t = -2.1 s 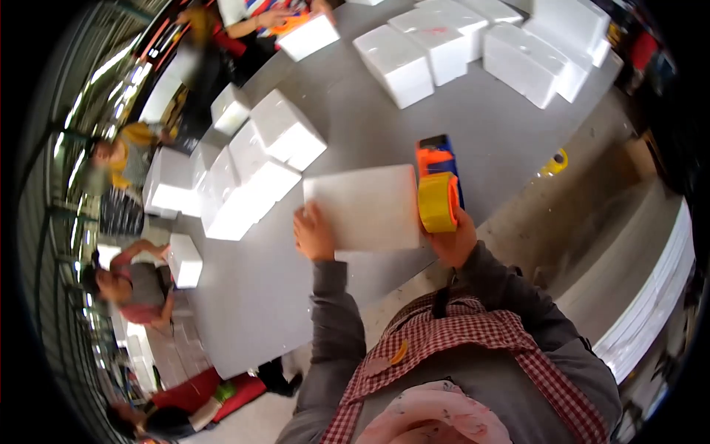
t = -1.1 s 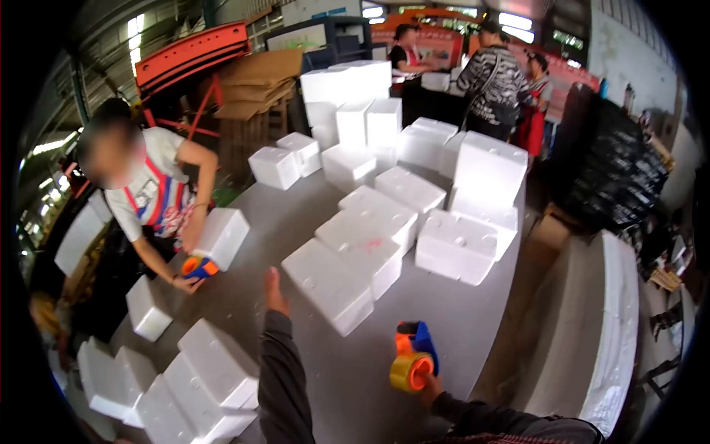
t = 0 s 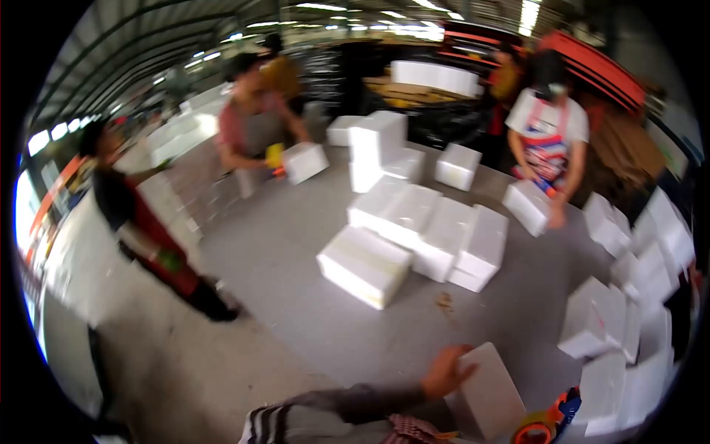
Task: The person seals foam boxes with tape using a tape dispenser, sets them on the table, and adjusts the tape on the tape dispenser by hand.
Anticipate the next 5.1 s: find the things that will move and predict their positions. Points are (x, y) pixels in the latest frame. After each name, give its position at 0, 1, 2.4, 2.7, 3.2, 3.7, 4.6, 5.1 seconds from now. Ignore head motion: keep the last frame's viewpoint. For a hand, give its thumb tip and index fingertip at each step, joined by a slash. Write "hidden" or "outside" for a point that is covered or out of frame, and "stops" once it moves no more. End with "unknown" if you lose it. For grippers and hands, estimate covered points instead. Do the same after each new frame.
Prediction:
blue and orange tape dispenser: (549, 420) (515, 415) (499, 437) (497, 440) (497, 440) (494, 439) (490, 422) (449, 442)
white foam box: (488, 391) (473, 391) (492, 398) (493, 398) (491, 398) (493, 393) (517, 380) (515, 376)
left hand: (474, 366)/(471, 350) (438, 342)/(437, 345) (458, 406)/(497, 375) (459, 405)/(497, 374) (461, 405)/(499, 373) (474, 398)/(509, 365) (520, 366)/(534, 349) (502, 386)/(512, 360)
right hand: (532, 435)/(545, 427) outside/(529, 427) (496, 442)/(512, 431) (494, 429)/(509, 419) (491, 425)/(504, 417) (491, 430)/(501, 424) (477, 431)/(495, 433) outside/(466, 443)

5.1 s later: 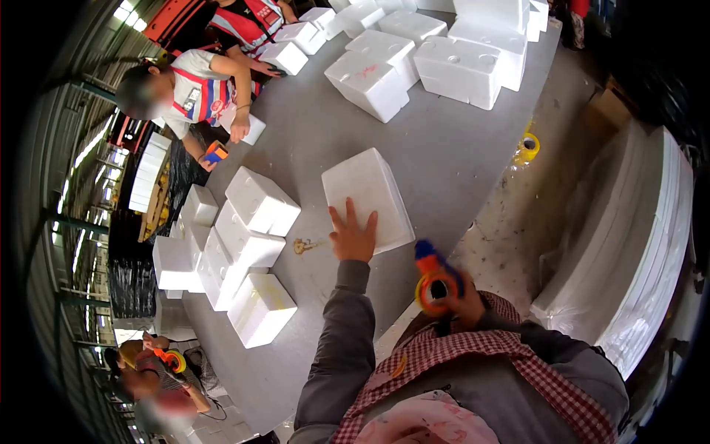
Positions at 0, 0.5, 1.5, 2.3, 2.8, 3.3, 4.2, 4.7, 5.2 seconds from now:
blue and orange tape dispenser: (436, 279) (454, 260) (365, 223) (396, 203) (441, 183) (427, 182) (434, 280) (460, 198) (233, 261)
white foam box: (367, 201) (379, 209) (350, 194) (372, 211) (371, 170) (383, 182) (389, 199) (399, 191) (253, 309)
left hand: (375, 218)/(349, 202) (402, 205)/(393, 181) (327, 210)/(340, 208) (321, 203)/(328, 190) (331, 172)/(322, 158) (380, 205)/(364, 186) (426, 193)/(412, 168) (328, 198)/(342, 185) (208, 324)/(205, 325)
right hand: (444, 283)/(448, 258) (458, 281)/(467, 254) (392, 243)/(367, 220) (429, 216)/(399, 197) (452, 201)/(460, 172) (434, 198)/(445, 176) (446, 303)/(444, 268) (472, 220)/(459, 200) (247, 264)/(238, 265)

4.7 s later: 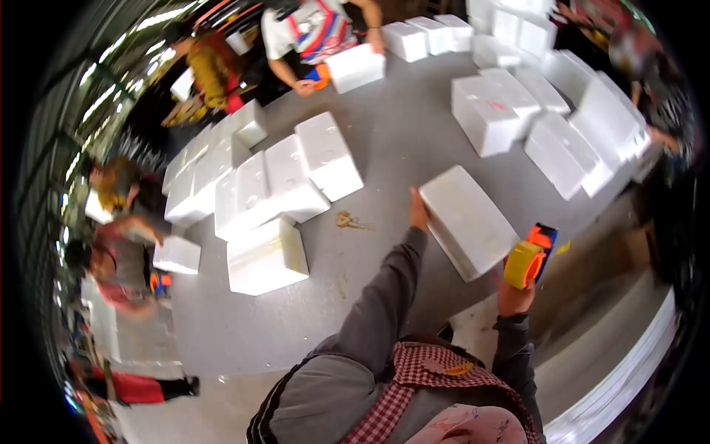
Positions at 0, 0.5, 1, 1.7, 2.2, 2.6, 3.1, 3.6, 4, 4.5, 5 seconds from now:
blue and orange tape dispenser: (529, 258) (304, 202) (450, 216) (525, 246) (502, 269) (456, 278) (419, 279) (516, 300) (497, 246) (448, 262) (464, 314)
white foam box: (467, 222) (266, 257) (249, 255) stops
white foam box: (561, 155) (561, 155) (561, 155) (461, 215) (417, 262) (375, 272) (414, 273) (425, 269) (442, 231) (407, 257) (404, 290)
left hand: (407, 192)/(422, 187) (215, 250)/(208, 248) (348, 181)/(346, 169) (421, 196)/(420, 193) (385, 261)/(376, 252) (406, 262)/(426, 259) (372, 264)/(367, 266) (399, 304)/(394, 252) (428, 219)/(431, 192) (399, 273)/(385, 250) (426, 301)/(412, 276)
right hand: (531, 281)/(525, 259) (326, 214)/(306, 209) (458, 231)/(454, 214) (526, 264)/(510, 250) (512, 290)/(516, 258) (491, 300)/(481, 270) (451, 295)/(422, 273) (526, 320)/(522, 299) (505, 269)/(512, 241) (457, 276)/(467, 254) (460, 334)/(476, 312)

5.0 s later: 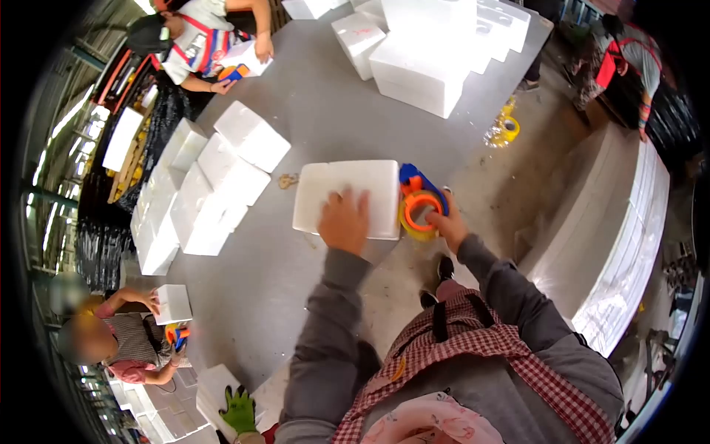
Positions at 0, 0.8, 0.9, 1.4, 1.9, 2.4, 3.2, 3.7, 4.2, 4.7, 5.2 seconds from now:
blue and orange tape dispenser: (422, 203) (415, 220) (408, 212) (323, 191) (446, 196) (415, 166) (423, 253) (385, 302) (391, 172) (236, 211) (411, 103)
white foam box: (346, 200) (340, 192) (340, 192) (361, 205) (346, 197) (353, 145) (368, 219) (360, 210) (304, 198) (209, 253) (141, 282)
left hand: (372, 201)/(350, 185) (353, 212)/(378, 212) (350, 203)/(375, 197) (309, 205)/(310, 204) (287, 221)/(295, 207) (307, 147)/(299, 134) (354, 202)/(335, 188) (347, 204)/(328, 184) (277, 229)/(281, 218) (194, 287)/(203, 301) (308, 107)/(302, 99)
right hand: (427, 223)/(434, 197) (442, 245)/(430, 220) (436, 236)/(422, 213) (358, 198)/(324, 183) (471, 217)/(449, 194) (420, 181)/(426, 158) (431, 272)/(443, 245) (405, 304)/(383, 283) (405, 189)/(386, 185) (240, 206)/(239, 227) (410, 117)/(399, 111)

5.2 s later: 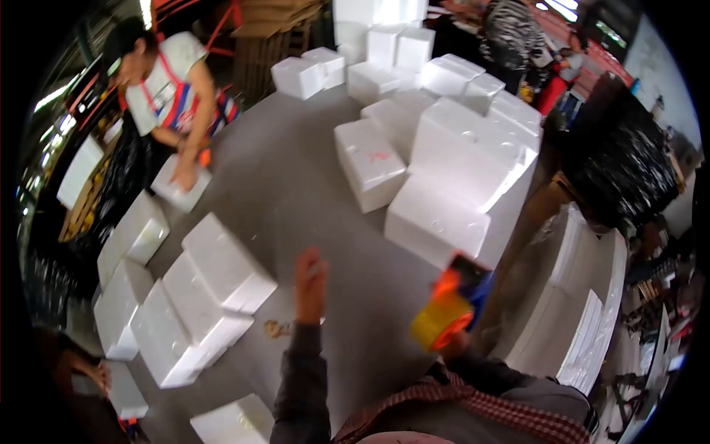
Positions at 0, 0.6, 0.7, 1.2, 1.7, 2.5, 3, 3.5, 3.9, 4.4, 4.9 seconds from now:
blue and orange tape dispenser: (453, 304) (451, 315) (439, 334) (434, 379) (399, 381) (444, 337) (436, 376) (413, 408) (426, 383) (429, 439) (405, 440)
white foam box: (436, 223) (380, 322) (368, 354) (355, 360) (355, 360) (370, 336) (367, 317) (372, 363) (385, 378) (401, 372) (373, 380)
left hand: (317, 270)/(308, 253) (330, 342)/(331, 333) (315, 374)/(320, 365) (378, 387)/(399, 374) (297, 356)/(302, 358) (375, 357)/(353, 326) (365, 317)/(354, 294) (384, 383)/(357, 360) (409, 382)/(396, 359) (410, 377)/(400, 353) (367, 384)/(361, 367)
right hand: (454, 325)/(436, 306) (464, 329)/(446, 319) (461, 346)/(438, 338) (458, 389)/(451, 379) (439, 383)/(412, 378) (455, 355)/(457, 329) (434, 383)/(443, 354) (414, 416)/(426, 387) (430, 396)/(439, 371) outside/(419, 436) outside/(399, 440)

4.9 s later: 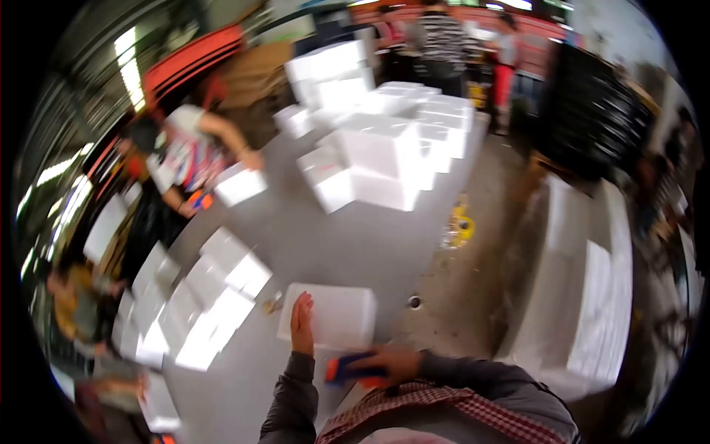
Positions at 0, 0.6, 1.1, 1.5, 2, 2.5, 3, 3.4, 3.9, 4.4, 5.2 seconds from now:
blue and orange tape dispenser: (357, 370) (336, 326) (306, 318) (307, 318) (313, 318) (398, 325) (351, 261) (349, 290) (381, 327) (410, 334) (358, 276)
white foam box: (328, 316) (294, 313) (334, 320) (319, 326) (323, 323) (327, 316) (304, 283) (311, 289) (314, 292) (319, 300) (309, 307)
left hand: (319, 313)/(315, 301) (305, 324)/(307, 322) (290, 309)/(288, 311) (286, 309)/(284, 302) (282, 305)/(289, 312) (269, 333)/(278, 321) (276, 276)/(262, 269) (295, 302)/(278, 299) (328, 300)/(311, 292) (335, 279)/(321, 268) (268, 320)/(264, 316)
right hand: (370, 381)/(350, 367) (369, 347)/(344, 327) (321, 328)/(305, 311) (319, 326)/(303, 308) (335, 328)/(318, 310) (413, 341)/(410, 321) (365, 266)/(359, 248) (358, 300)/(361, 280) (391, 335)/(386, 308) (419, 343)/(405, 316) (368, 288)/(351, 291)

